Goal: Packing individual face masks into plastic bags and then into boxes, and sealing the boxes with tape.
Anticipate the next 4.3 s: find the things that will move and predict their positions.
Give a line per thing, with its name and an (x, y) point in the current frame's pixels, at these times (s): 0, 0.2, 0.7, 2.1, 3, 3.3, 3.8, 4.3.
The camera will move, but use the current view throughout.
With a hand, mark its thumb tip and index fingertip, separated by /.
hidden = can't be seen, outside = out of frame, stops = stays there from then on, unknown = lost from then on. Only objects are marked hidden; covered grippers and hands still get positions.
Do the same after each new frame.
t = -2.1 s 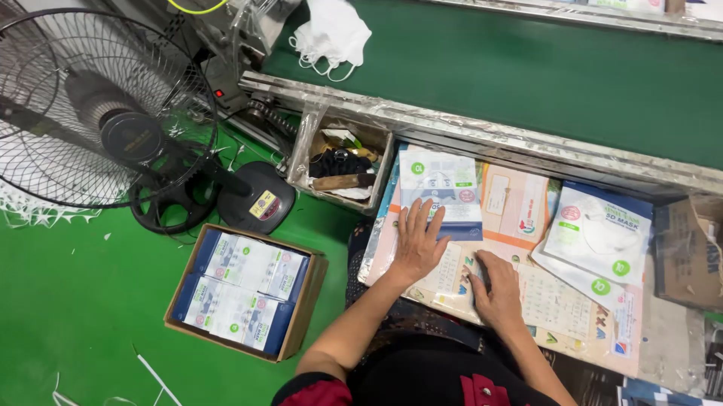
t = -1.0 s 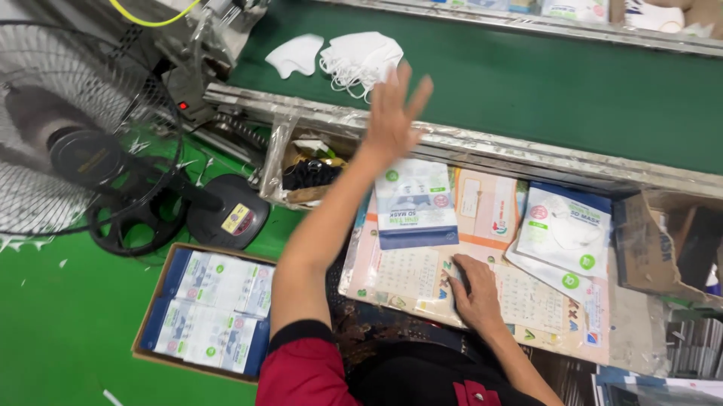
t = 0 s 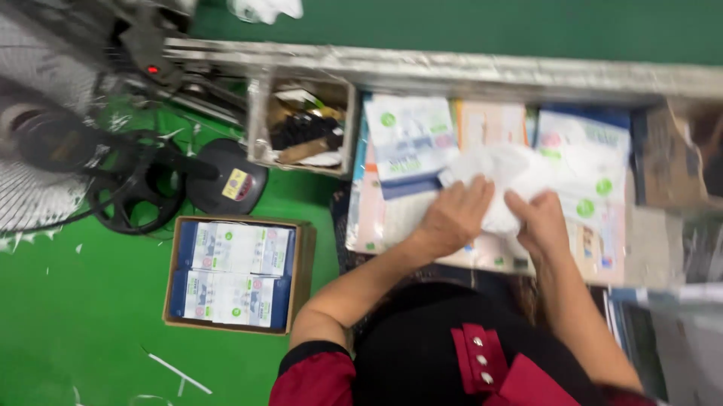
stack of white face masks: (499, 183) (502, 191) (521, 220) (494, 207) (524, 193) (523, 197) (491, 231) (531, 295)
left hand: (479, 209)/(487, 182) (484, 228)/(485, 188) (491, 222)/(494, 207) (461, 218)/(464, 197) (486, 221)/(499, 222) (487, 223)/(499, 217) (473, 235)/(469, 199) (419, 188)/(418, 187)
right hand: (507, 198)/(504, 184) (508, 201)/(504, 181) (512, 228)/(500, 206) (484, 228)/(497, 190) (510, 192)/(536, 163) (509, 193)/(531, 165) (494, 241)/(494, 217) (541, 258)/(529, 241)

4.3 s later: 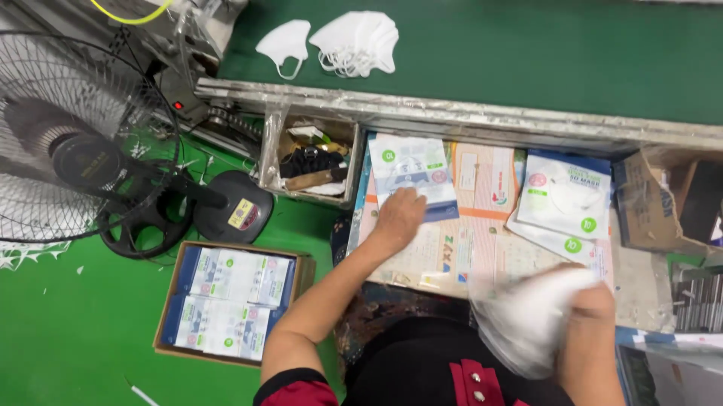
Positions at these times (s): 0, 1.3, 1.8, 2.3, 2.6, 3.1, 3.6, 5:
stack of white face masks: (531, 316) (520, 258) (472, 223) (510, 225) hidden hidden hidden hidden
white and blue plastic mask pouch: (412, 176) (489, 210) (473, 175) (537, 213) (526, 237) (527, 252) (584, 209) (573, 188)
stack of white face masks: (356, 43) (356, 43) (356, 43) (356, 43) (356, 43) (356, 43) (356, 43) (602, 213)
left hand: (423, 212)/(422, 211) (503, 269)/(504, 260) (477, 228)/(474, 209) (521, 255)/(521, 233) (533, 297)/(517, 259) (493, 250)/(490, 245) (411, 112)/(401, 45) (521, 235)/(545, 215)
right hand: (539, 287)/(527, 270) (524, 233)/(527, 215) (500, 252)/(497, 231) (519, 274)/(512, 246) (546, 256)/(536, 240) (564, 252)/(562, 248) (654, 224)/(643, 208) (539, 239)/(535, 218)

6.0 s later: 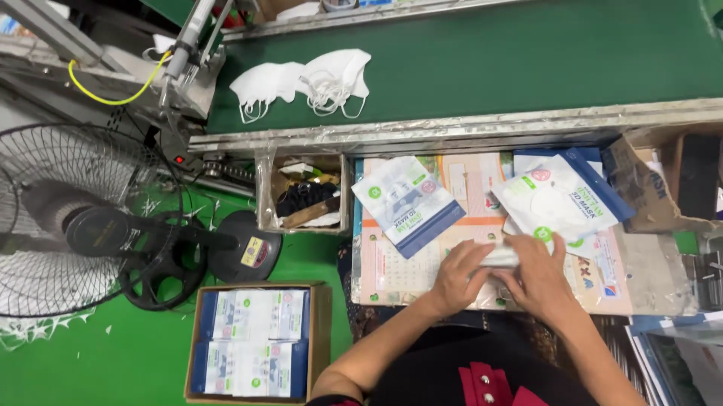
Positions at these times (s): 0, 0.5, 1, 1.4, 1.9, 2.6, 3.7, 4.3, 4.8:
stack of white face masks: (499, 257) (502, 284) (531, 237) (497, 227) (510, 226) (455, 225) hidden hidden hidden
white and blue plastic mask pouch: (408, 204) (408, 204) (401, 199) (423, 184) (456, 194) (414, 202) (505, 280) (577, 214) (585, 146)
stack of white face masks: (336, 77) (336, 77) (336, 77) (336, 77) (336, 77) (336, 77) (336, 77) (336, 77) (319, 54)
left hand: (488, 270)/(489, 245) (486, 279)/(494, 266) (413, 244)/(413, 234) (427, 216)/(429, 210) (457, 234)/(457, 230) (422, 231)/(417, 215) (494, 277)/(488, 265) (457, 193)/(441, 156) (330, 67)/(329, 62)
right hand: (500, 270)/(504, 241) (509, 278)/(494, 243) (546, 232)/(543, 218) (493, 227)/(488, 213) (481, 227)/(484, 214) (453, 248)/(450, 237) (543, 270)/(553, 251) (671, 230)/(662, 205) (655, 249)/(655, 237)

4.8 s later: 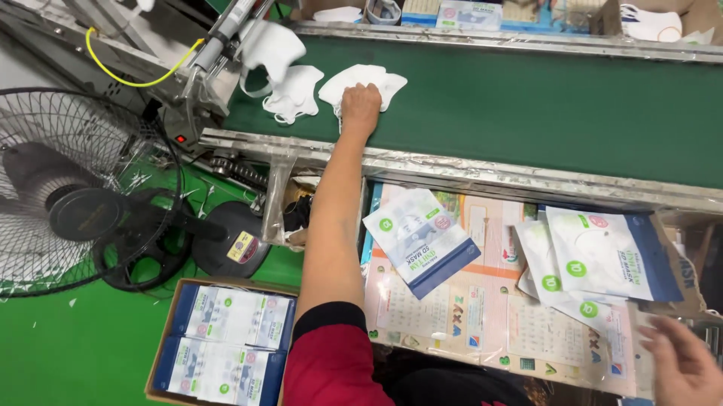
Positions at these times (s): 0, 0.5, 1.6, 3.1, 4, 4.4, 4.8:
stack of white face masks: (363, 87) (530, 210) (665, 229) hidden hidden hidden (571, 229)
left hand: (367, 98)/(367, 94) (507, 239)/(522, 223) (537, 157)/(536, 135) (547, 137)/(548, 119) (546, 136)/(547, 120) (543, 124)/(548, 102) (505, 203)/(524, 137)
right hand: (660, 337)/(660, 324) (503, 252)/(495, 235) (621, 234)/(637, 216) unknown

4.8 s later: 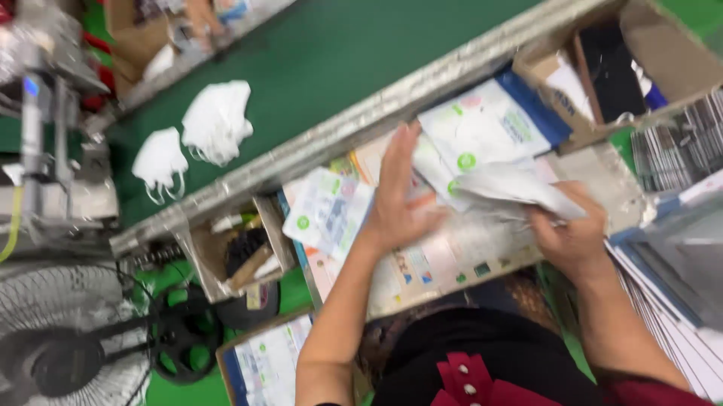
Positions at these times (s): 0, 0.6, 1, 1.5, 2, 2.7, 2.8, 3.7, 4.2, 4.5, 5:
stack of white face masks: (514, 194) (398, 235) (415, 203) (423, 183) (425, 176) (409, 214) (395, 245) (363, 304) stops
single white face mask: hidden hidden hidden hidden hidden hidden hidden (395, 248) (394, 243) (394, 260) (381, 258)
left hand: (440, 196)/(411, 128) (410, 238)/(386, 205) (392, 203)/(391, 181) (399, 150)/(394, 141) (403, 128)/(403, 129) (399, 230)/(394, 205) (396, 254)/(390, 229) (398, 265)/(396, 255) (410, 267)/(407, 271) (375, 271)/(379, 273) (301, 292)/(307, 297)
right hand: (530, 205)/(536, 190) (433, 235)/(430, 212) (440, 201)/(440, 174) (425, 176)/(424, 153) (428, 166)/(419, 151) (434, 210)/(428, 186) (426, 235)/(418, 201) (456, 236)/(448, 213) (452, 250)/(447, 239) (408, 263)/(410, 261) (464, 212)/(464, 226)

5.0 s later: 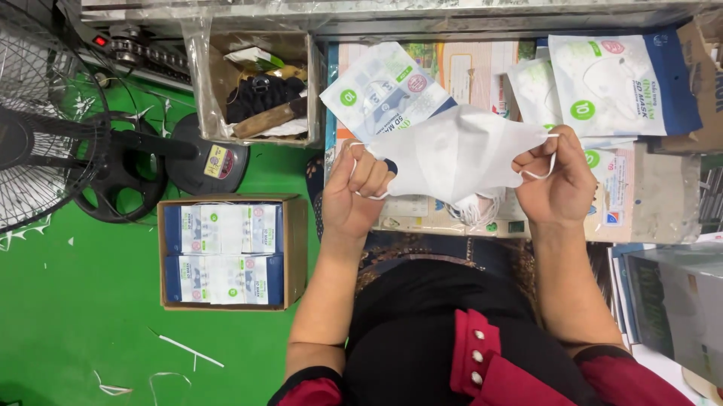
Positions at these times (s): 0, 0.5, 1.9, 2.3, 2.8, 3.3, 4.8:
single white face mask: (454, 152) (457, 159) (476, 160) (497, 163) (489, 187) (491, 187) hidden
left hand: (347, 149)/(357, 159) (345, 153)/(354, 163) (375, 177)/(388, 177) (470, 192)/(458, 159) (467, 178)/(475, 166) (472, 175)/(471, 170) (452, 194)/(456, 160)
right hand: (563, 142)/(553, 157) (569, 142)/(558, 153) (580, 139)/(570, 145) (554, 150)/(531, 129) (570, 165)/(569, 151) (510, 183)/(512, 181) (492, 193)/(500, 153)

